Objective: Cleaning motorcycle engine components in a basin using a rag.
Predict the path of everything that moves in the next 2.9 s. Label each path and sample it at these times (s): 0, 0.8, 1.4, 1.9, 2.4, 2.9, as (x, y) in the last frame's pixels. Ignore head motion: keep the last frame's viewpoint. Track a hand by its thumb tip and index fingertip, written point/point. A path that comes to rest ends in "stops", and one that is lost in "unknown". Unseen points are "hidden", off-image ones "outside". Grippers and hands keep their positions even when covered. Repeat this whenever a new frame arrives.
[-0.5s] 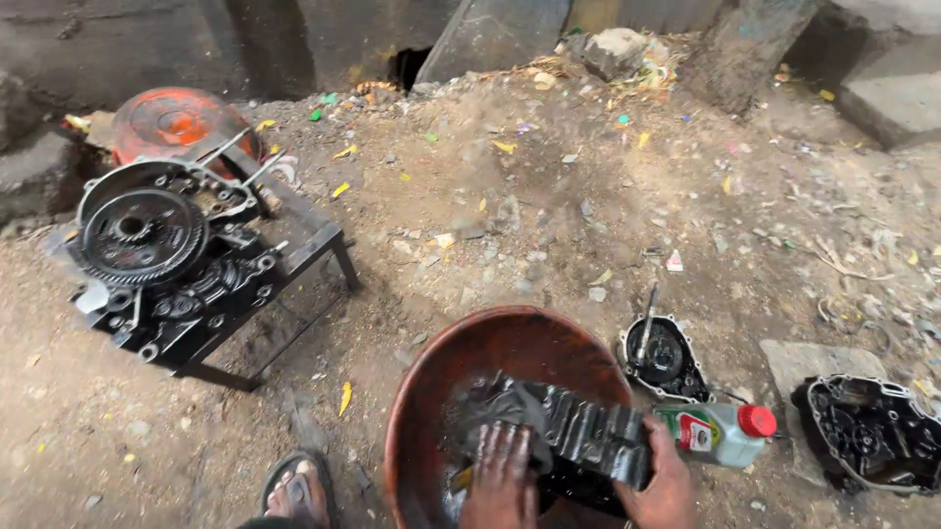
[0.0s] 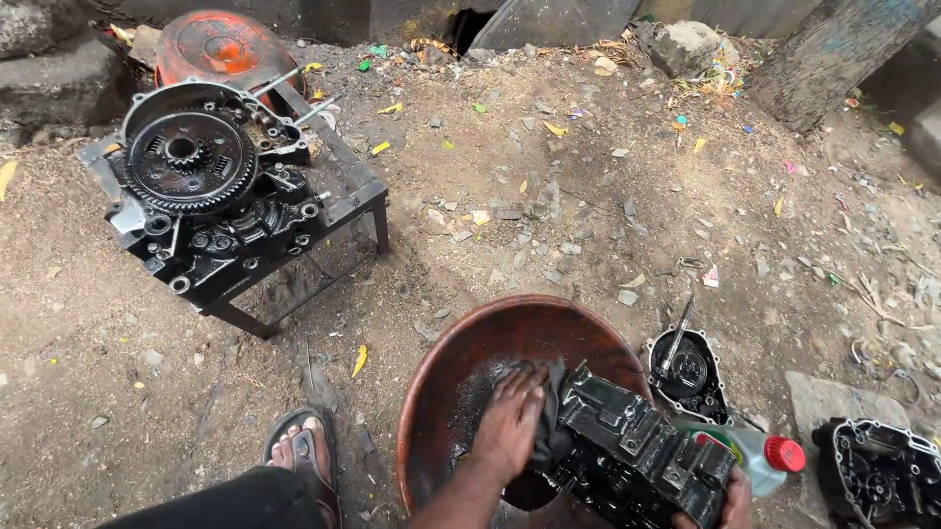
black engine crankcase half: (635, 453) (647, 459) (645, 447) (647, 443) (648, 439) (650, 435)
dark gray cleaning rag: (548, 416) (542, 418) (505, 410) (562, 350) (598, 352) (584, 335)
left hand: (538, 392)/(539, 369) (532, 385)/(520, 377) (503, 417)/(496, 417) (560, 349)/(561, 347) (589, 366)/(587, 369) (577, 346)/(577, 335)
right hand: (677, 505)/(713, 451) (699, 522)/(740, 468) (748, 500)/(760, 472) unknown

